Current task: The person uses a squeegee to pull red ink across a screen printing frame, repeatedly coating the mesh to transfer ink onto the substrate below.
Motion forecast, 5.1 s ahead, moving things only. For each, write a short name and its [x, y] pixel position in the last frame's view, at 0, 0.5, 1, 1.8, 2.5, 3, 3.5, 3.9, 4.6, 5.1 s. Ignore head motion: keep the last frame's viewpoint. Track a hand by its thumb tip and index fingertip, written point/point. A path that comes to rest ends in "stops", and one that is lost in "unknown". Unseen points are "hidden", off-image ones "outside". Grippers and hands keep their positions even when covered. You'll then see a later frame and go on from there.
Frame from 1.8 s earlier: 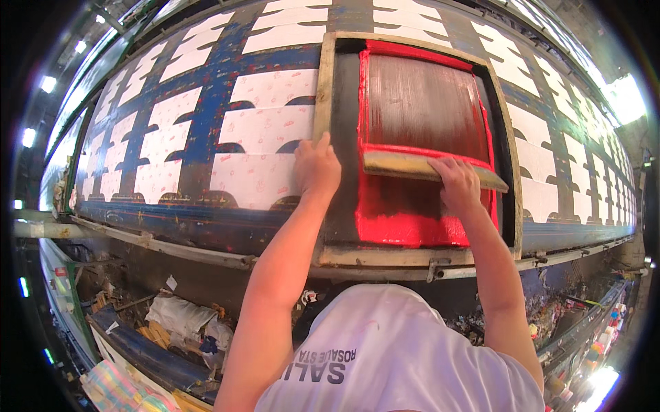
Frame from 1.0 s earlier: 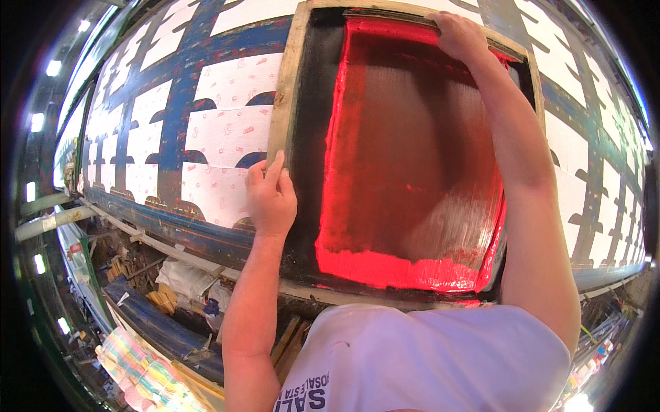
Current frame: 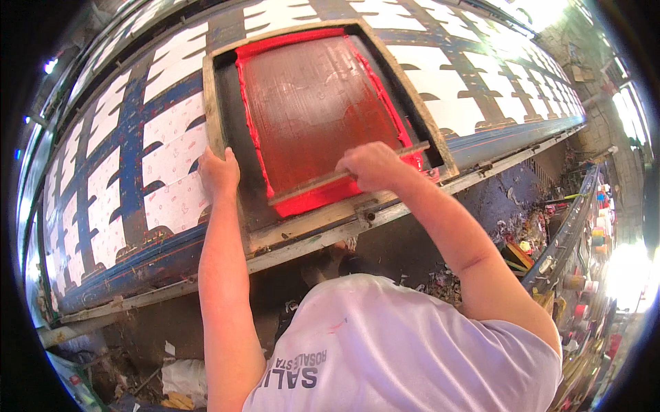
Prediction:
wooden squeegee: [351, 175] [358, 194] [475, 153] [475, 153] [475, 153] [475, 153] [475, 153] [475, 153] [475, 153] [471, 144]
wooden screen printing frame with red ink: [320, 118] [319, 111] [321, 108] [353, 91] [431, 79] [438, 89] [433, 99] [440, 106] [431, 94] [432, 98]
left hand: [226, 150]/[206, 149] [223, 151]/[205, 157] [220, 158]/[207, 169] [237, 149]/[227, 152] [354, 116]/[341, 116] [362, 117]/[346, 118] [368, 109]/[354, 98] [373, 104]/[360, 92] [368, 110]/[347, 103] [369, 111]/[346, 106]
right hand: [356, 177]/[345, 173] [352, 220]/[350, 194] [415, 132]/[421, 109] [444, 111]/[443, 95] [494, 115]/[494, 102] [496, 116]/[496, 103] [507, 165]/[499, 153] [510, 194]/[501, 182] [490, 163]/[484, 150] [481, 144]/[469, 139]

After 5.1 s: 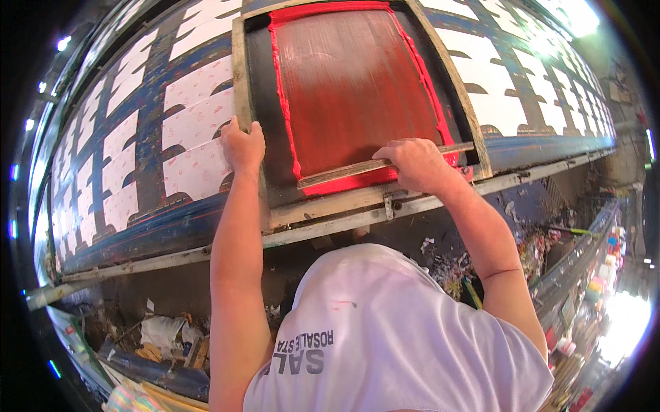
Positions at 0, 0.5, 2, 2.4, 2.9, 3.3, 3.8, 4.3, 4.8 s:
wooden squeegee: [388, 165] [388, 174] [349, 45] [382, 145] [382, 176] [377, 190] stops
wooden screen printing frame with red ink: [355, 95] [352, 88] [348, 94] [353, 94] [356, 88] [366, 85] [359, 82] [388, 74] [463, 72]
left hand: [255, 123]/[233, 119] [257, 120]/[237, 117] [249, 137]/[233, 129] [254, 124]/[231, 117] [250, 121]/[231, 125] [242, 125]/[228, 139] [246, 135]/[231, 144] [249, 122]/[236, 130] [363, 99]/[351, 104]
right hand: [399, 168]/[381, 159] [396, 180]/[377, 162] [353, 41]/[347, 39] [390, 150]/[381, 144] [378, 209]/[382, 179] [459, 128]/[466, 107] [459, 119]/[462, 100] [482, 102]/[479, 88] [525, 113]/[523, 102]

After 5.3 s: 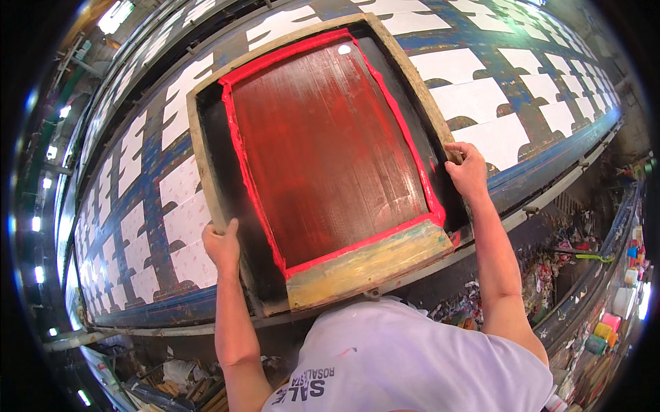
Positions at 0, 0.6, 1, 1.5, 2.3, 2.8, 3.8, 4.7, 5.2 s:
wooden squeegee: [371, 265] [375, 258] [381, 235] [376, 236] [302, 74] [292, 70] [373, 242] [371, 264] [371, 264]
wooden screen printing frame with red ink: [322, 149] [324, 156] [315, 170] [322, 166] [317, 158] [316, 160] [336, 157] [335, 159] [349, 147]
left hand: [233, 221]/[223, 229] [246, 216]/[234, 223] [241, 210]/[232, 199] [242, 210]/[232, 198] [237, 224]/[227, 211] [237, 224]/[227, 212] [241, 209]/[225, 216] [237, 217]/[226, 226] [236, 214]/[230, 223]
right hand: [451, 163]/[448, 146] [395, 267]/[374, 255] [386, 248]/[366, 241] [376, 250]/[354, 237] [303, 73]/[295, 72] [300, 69]/[295, 67] [366, 279]/[363, 257] [445, 169]/[450, 138] [462, 153]/[461, 127]

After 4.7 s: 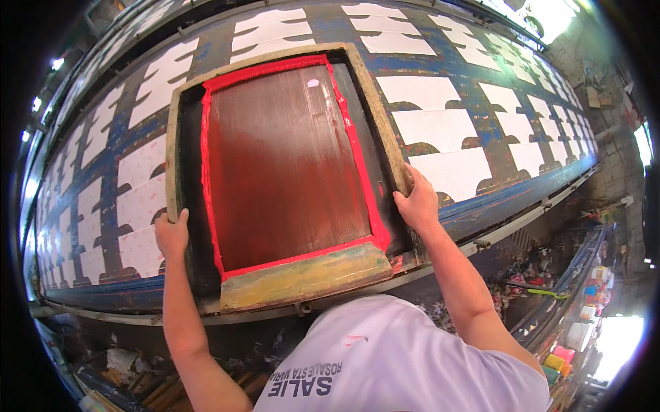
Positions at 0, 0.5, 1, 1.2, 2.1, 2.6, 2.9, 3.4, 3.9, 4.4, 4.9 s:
wooden squeegee: [308, 277] [308, 277] [308, 277] [308, 277] [442, 235] [466, 211] [465, 216] [425, 116] [402, 54] [415, 81] [462, 191]
wooden screen printing frame with red ink: [287, 167] [302, 158] [401, 135] [428, 133] [422, 138] [436, 140] [434, 136] [427, 140] [421, 138] [424, 142] [433, 144]
left hand: [185, 211]/[174, 218] [184, 208]/[178, 215] [273, 178]/[260, 186] [313, 175]/[298, 181] [349, 171]/[331, 180] [359, 159]/[335, 152] [360, 159]/[333, 152] [353, 167]/[330, 158] [349, 176]/[330, 166] [348, 171]/[327, 163] [349, 159]/[327, 152]
right hand: [397, 193]/[408, 163] [416, 179]/[421, 154] [484, 168]/[486, 148] [499, 167]/[501, 149] [493, 231]/[486, 222] [488, 215]/[476, 209] [483, 223]/[470, 211] [439, 118]/[427, 108] [414, 57]/[404, 52] [428, 82]/[416, 78] [471, 194]/[460, 188]

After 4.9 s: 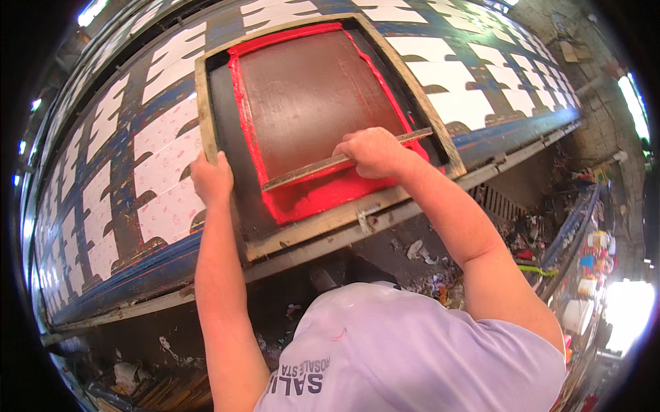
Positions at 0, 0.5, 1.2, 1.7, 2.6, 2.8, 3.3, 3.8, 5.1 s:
wooden squeegee: [349, 160] [363, 198] [372, 192] [372, 192] [372, 192] [372, 192] [474, 162] [491, 136] [404, 24]
wooden screen printing frame with red ink: [318, 115] [320, 114] [325, 111] [327, 104] [437, 78] [444, 78] [428, 89] [441, 82] [431, 87]
left hand: [221, 154]/[204, 152] [221, 154]/[204, 165] [214, 163]/[201, 173] [213, 167]/[205, 174] [352, 111]/[338, 119] [366, 107]/[351, 112] [373, 110]/[355, 116] [383, 99]/[363, 94] [379, 109]/[362, 100]
right hand: [357, 162]/[343, 157] [357, 220]/[355, 194] [419, 123]/[423, 97] [429, 113]/[424, 100] [499, 105]/[495, 96] [503, 105]/[499, 97] [510, 151]/[504, 138] [498, 142]/[486, 134] [413, 26]/[400, 23]

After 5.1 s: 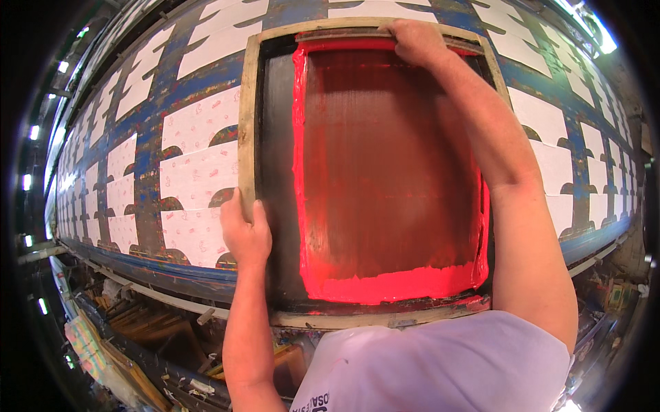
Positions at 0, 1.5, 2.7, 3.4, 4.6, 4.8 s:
wooden squeegee: [392, 36] [402, 292] [431, 281] [431, 281] [547, 256] [555, 263]
wooden screen printing frame with red ink: [382, 163] [400, 157] [425, 169] [536, 171] [541, 170] [545, 174]
left hand: [257, 204]/[237, 190] [261, 177]/[240, 180] [252, 191]/[241, 194] [422, 185]/[405, 192] [476, 179]/[455, 168] [478, 178]/[457, 164]
right hand: [403, 41]/[383, 33] [388, 318]/[399, 293] [524, 222]/[529, 206] [576, 216]/[578, 205] [556, 264]/[552, 255] [561, 267]/[555, 256]

